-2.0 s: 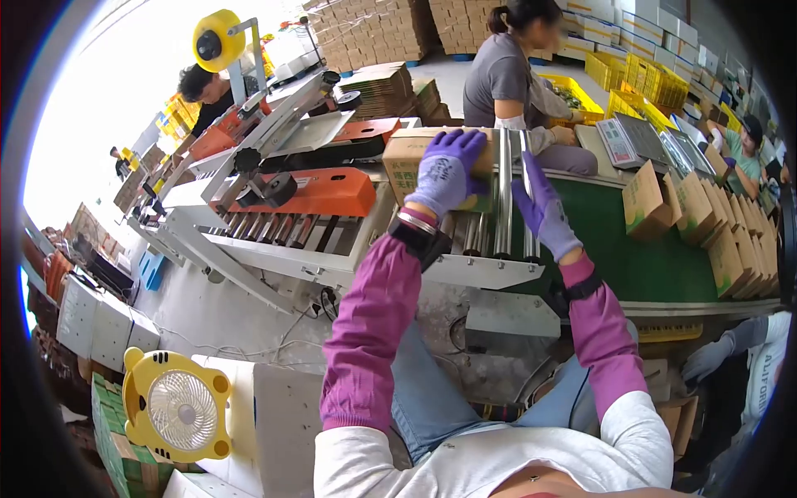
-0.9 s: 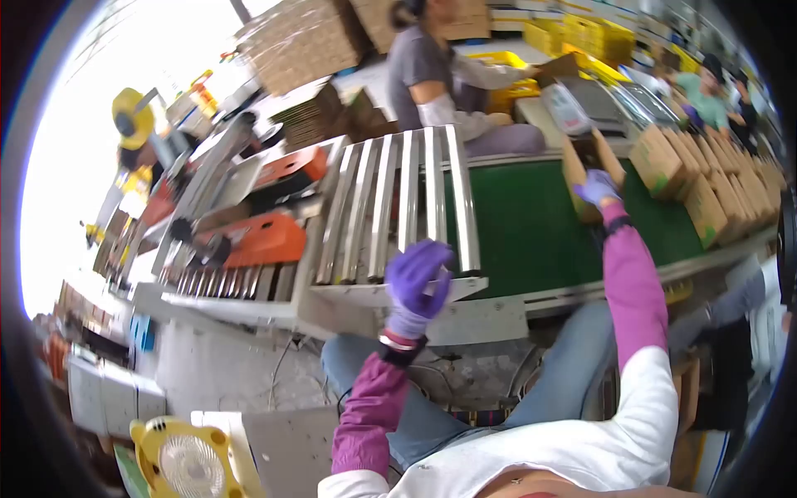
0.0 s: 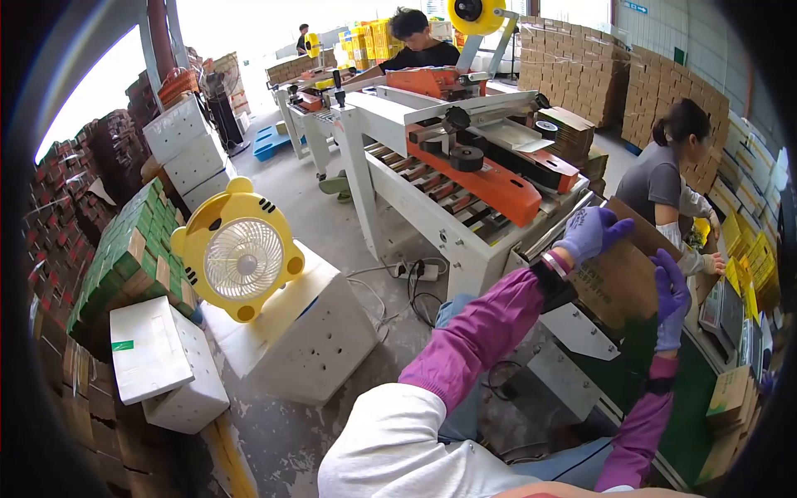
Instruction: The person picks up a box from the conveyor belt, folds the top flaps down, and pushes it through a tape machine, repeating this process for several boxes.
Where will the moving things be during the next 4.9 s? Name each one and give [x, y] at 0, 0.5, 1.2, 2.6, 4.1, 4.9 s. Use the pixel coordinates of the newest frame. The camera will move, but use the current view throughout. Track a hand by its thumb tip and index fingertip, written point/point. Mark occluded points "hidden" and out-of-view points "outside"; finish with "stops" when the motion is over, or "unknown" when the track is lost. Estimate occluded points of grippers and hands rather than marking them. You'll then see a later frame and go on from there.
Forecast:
brown cardboard box with green print: [619, 274] [626, 273] [566, 176] hidden hidden hidden
brown cardboard box with green print: hidden hidden hidden hidden [638, 403] [613, 473]
left hand: [627, 237]/[617, 209] [610, 215]/[609, 221] [587, 220]/[601, 191] [504, 406]/[503, 400] [508, 375]/[518, 384] [518, 423]/[521, 413]
right hand: [647, 280]/[655, 255] [659, 274]/[660, 261] [590, 304]/[600, 284] [588, 296]/[599, 281] [625, 437]/[650, 424] outside/[589, 488]

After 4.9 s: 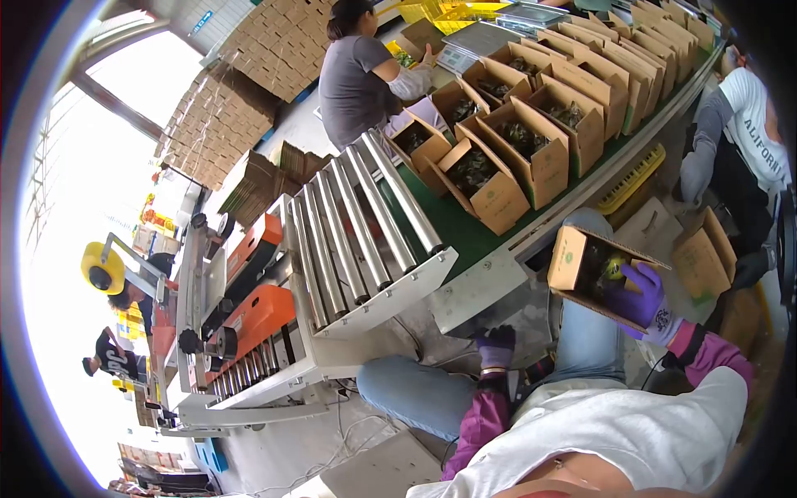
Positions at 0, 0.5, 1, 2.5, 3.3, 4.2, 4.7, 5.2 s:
brown cardboard box with green print: [601, 274] [348, 300] [298, 270] [241, 276] [209, 330] hidden hidden hidden
brown cardboard box with green print: [481, 184] [481, 184] [481, 184] [472, 183] [328, 255] [310, 285] [239, 271] [207, 313]
brown cardboard box with green print: [526, 151] [526, 151] [526, 151] [526, 151] [526, 151] [526, 151] [526, 151] [513, 209]
left hand: [513, 331]/[503, 325] [350, 297]/[341, 275] [282, 228]/[254, 242] [281, 240]/[264, 222] [392, 292]/[403, 278] [313, 241]/[293, 236] [287, 253]/[260, 229] [550, 288]/[547, 267]
right hand: [621, 309]/[610, 296] [477, 268]/[447, 250] [337, 238]/[329, 204] [482, 216]/[484, 184] [414, 248]/[380, 207] [365, 193]/[353, 185] [511, 183]/[510, 149] [500, 241]/[519, 223]

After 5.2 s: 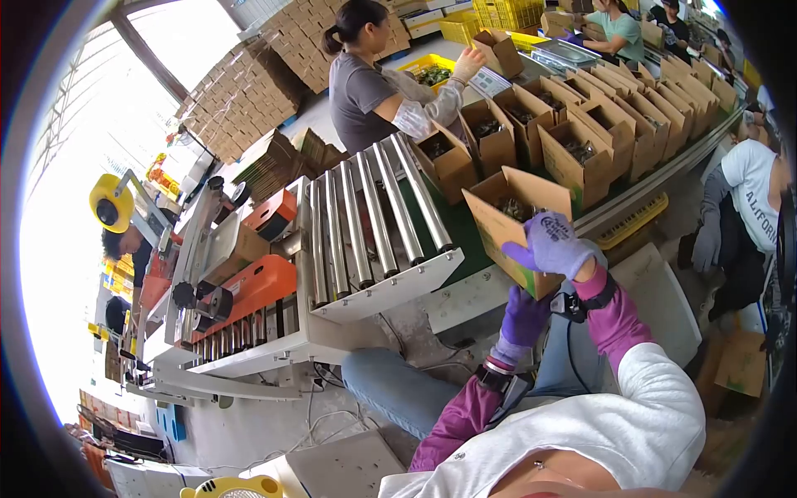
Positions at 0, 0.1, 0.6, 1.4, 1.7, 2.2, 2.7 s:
brown cardboard box with green print: [521, 224] [500, 195] [370, 211] [290, 218] [255, 231] [226, 259] hidden
brown cardboard box with green print: [575, 161] [575, 161] [575, 161] [575, 161] [576, 150] [470, 170] [378, 206]
left hand: [542, 303]/[542, 284] [515, 290]/[522, 260] [331, 183]/[313, 185] [346, 215]/[320, 178] [323, 210]/[310, 194] [476, 245]/[490, 229] [331, 181]/[318, 188]
right hand: [507, 247]/[525, 236] [499, 230]/[509, 215] [384, 166]/[375, 124] [525, 162]/[520, 137] [564, 174]/[576, 162] [484, 210]/[486, 185] [382, 169]/[377, 122]

